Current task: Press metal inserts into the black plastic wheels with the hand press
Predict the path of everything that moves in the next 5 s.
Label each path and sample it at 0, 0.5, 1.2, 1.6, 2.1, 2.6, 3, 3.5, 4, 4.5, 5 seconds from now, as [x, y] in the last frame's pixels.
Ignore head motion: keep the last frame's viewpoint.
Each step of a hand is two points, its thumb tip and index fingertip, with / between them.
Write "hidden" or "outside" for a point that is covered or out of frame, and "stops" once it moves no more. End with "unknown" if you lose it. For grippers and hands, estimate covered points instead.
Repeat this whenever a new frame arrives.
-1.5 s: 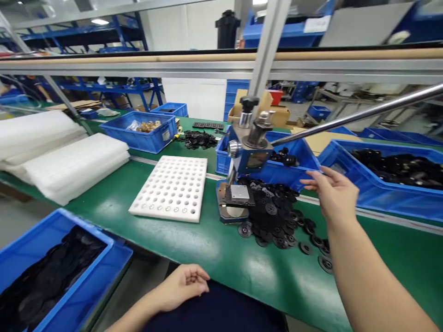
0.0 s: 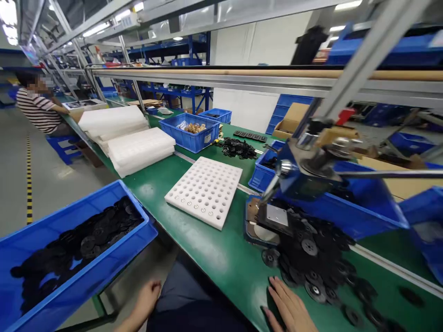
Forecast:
small metal insert: [211, 214] [212, 213] [212, 211] [242, 240] [266, 273] [266, 264] [266, 262] [266, 265] [266, 264] [266, 270] [267, 275]
large black plastic wheel disc: hidden hidden hidden [325, 274] [274, 278] [258, 265] [258, 264] [258, 266] [258, 266] [258, 272] [258, 275]
small black plastic wheel disc: hidden [353, 316] [353, 316] [353, 316] [353, 316] [353, 316] [342, 319] [288, 298] [281, 295] [278, 290] [259, 277]
left hand: [166, 282]/[166, 281] [214, 211]/[211, 207] [206, 206]/[204, 207] [234, 228]/[228, 233] [263, 285]/[262, 277] [261, 274]/[258, 272] [262, 277]/[258, 271] [261, 276]/[256, 272] [260, 278]/[257, 271] [261, 278]/[258, 276] [254, 277]/[261, 278]

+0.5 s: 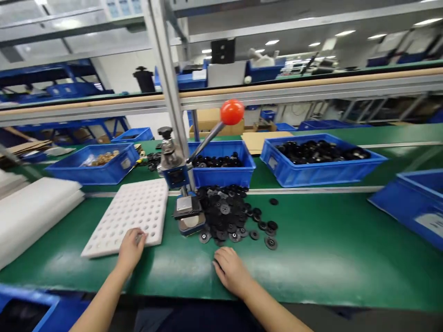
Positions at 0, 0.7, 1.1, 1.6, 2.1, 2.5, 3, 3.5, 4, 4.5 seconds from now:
small metal insert: [138, 235] [142, 234] [162, 239] [196, 249] [194, 243] [191, 242] [193, 243] [193, 243] [193, 247] [193, 250]
large black plastic wheel disc: hidden hidden [234, 221] [206, 250] [197, 250] [194, 249] [196, 251] [196, 250] [197, 255] [196, 258]
small black plastic wheel disc: [254, 235] [254, 235] [254, 235] [254, 235] [254, 235] [251, 241] [222, 256] [218, 258] [214, 256] [197, 259]
left hand: [147, 232]/[145, 231] [137, 233]/[137, 235] [159, 237]/[160, 243] [202, 262]/[203, 257] [198, 255]/[199, 255] [197, 257]/[196, 255] [197, 257]/[196, 257] [198, 259]/[197, 255] [198, 258]/[198, 258] [195, 262]/[201, 258]
right hand: [216, 260]/[213, 258] [230, 227]/[220, 217] [233, 223]/[230, 220] [206, 251]/[201, 244] [211, 253]/[207, 237] [249, 238]/[249, 236] [220, 254]/[221, 248] [212, 264]/[218, 248] [209, 261]/[213, 250] [193, 263]/[193, 249]

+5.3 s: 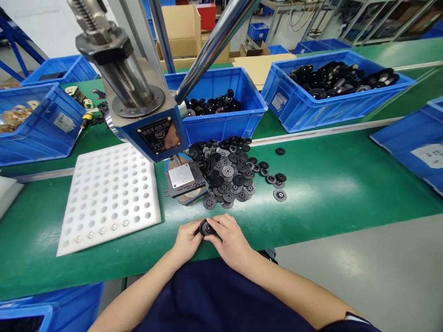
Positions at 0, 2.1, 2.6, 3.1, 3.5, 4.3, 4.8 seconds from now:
steel press lever with red knob: [215, 44] hidden [268, 168] [255, 167] [238, 166] [230, 162] [227, 161]
small metal insert: [207, 228] [177, 163] stops
large black plastic wheel disc: [206, 228] [178, 170] stops
small black plastic wheel disc: [208, 228] [178, 172] stops
left hand: [203, 229]/[211, 227] [183, 169]/[184, 167] [184, 169]/[185, 167] [185, 167]/[180, 168] [185, 165]/[179, 166] stops

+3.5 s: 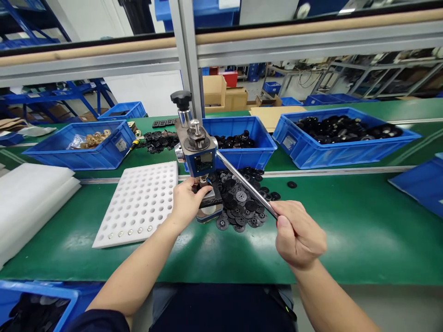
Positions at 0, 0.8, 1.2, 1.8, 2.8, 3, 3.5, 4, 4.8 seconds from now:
steel press lever with red knob: [251, 189] [244, 185] [242, 184] [233, 116] stops
small metal insert: [203, 182] [202, 181] [203, 182] [209, 232] [219, 248] [225, 253] hidden hidden hidden
large black plastic wheel disc: [202, 187] [202, 186] [203, 186] [208, 231] [218, 248] [225, 253] hidden hidden hidden
small black plastic wheel disc: [202, 189] [202, 188] [203, 188] [209, 232] [219, 248] [226, 254] hidden hidden hidden
left hand: [209, 183]/[204, 183] [209, 184]/[203, 184] [210, 183]/[203, 183] [203, 227]/[205, 226] [214, 243]/[217, 248] [220, 250]/[221, 251] [209, 270]/[198, 281] [212, 298]/[214, 285] [242, 286]/[230, 290]
right hand: [282, 218]/[271, 207] [256, 204]/[255, 209] [256, 204]/[256, 207] [264, 233]/[256, 212] [228, 249]/[222, 243] [225, 263]/[221, 250] [262, 172]/[266, 161] [265, 218]/[266, 212] [266, 218]/[265, 214]

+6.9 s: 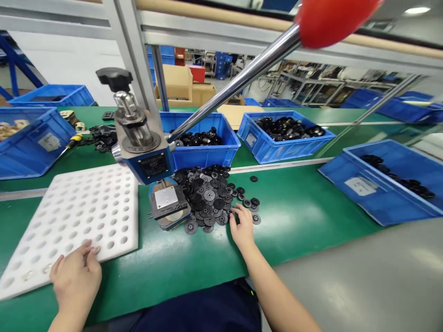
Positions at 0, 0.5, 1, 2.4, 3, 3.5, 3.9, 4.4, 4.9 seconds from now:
small metal insert: hidden hidden hidden [189, 249] [183, 248] [178, 246] [181, 246] [179, 238] [174, 239]
large black plastic wheel disc: hidden hidden hidden [201, 238] [183, 249] [178, 247] [181, 247] [179, 239] [174, 240]
small black plastic wheel disc: hidden hidden hidden hidden hidden [239, 198] [242, 200] [210, 240] [208, 239]
right hand: [232, 215]/[232, 209] [233, 214]/[231, 209] [233, 213]/[230, 210] [200, 240]/[199, 238] [195, 260]/[182, 246] [237, 200]/[235, 195] [238, 199]/[238, 197] [211, 239]/[210, 237] [203, 246]/[209, 232]

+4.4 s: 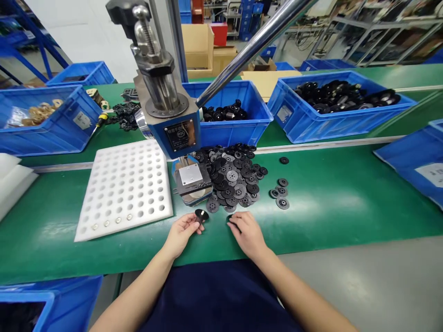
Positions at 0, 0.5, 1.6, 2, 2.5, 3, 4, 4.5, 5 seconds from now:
steel press lever with red knob: [253, 48] [253, 48] [253, 48] [253, 48] [253, 48] [253, 48] [253, 48] [253, 48] [343, 103]
small metal insert: [201, 214] [197, 215] [203, 231] [202, 231] [201, 229] [201, 229] [173, 167] [182, 160] [184, 162]
large black plastic wheel disc: [201, 215] [197, 216] [201, 231] [201, 231] [200, 229] [201, 229] [182, 174] [184, 166] [185, 168]
small black plastic wheel disc: [232, 219] [229, 218] [203, 231] [202, 231] [202, 229] [202, 229] [184, 176] [185, 169] [186, 171]
left hand: [202, 223]/[201, 218] [200, 223]/[201, 218] [200, 232]/[207, 227] [200, 231]/[208, 226] [200, 230]/[206, 231] [199, 230]/[206, 230] [184, 171]/[176, 167] [193, 166]/[190, 161] [192, 167]/[191, 163]
right hand: [233, 219]/[232, 216] [225, 224]/[231, 212] [202, 239]/[200, 225] [201, 239]/[200, 225] [201, 235]/[198, 223] [200, 238]/[199, 225] [226, 220]/[222, 216] unknown

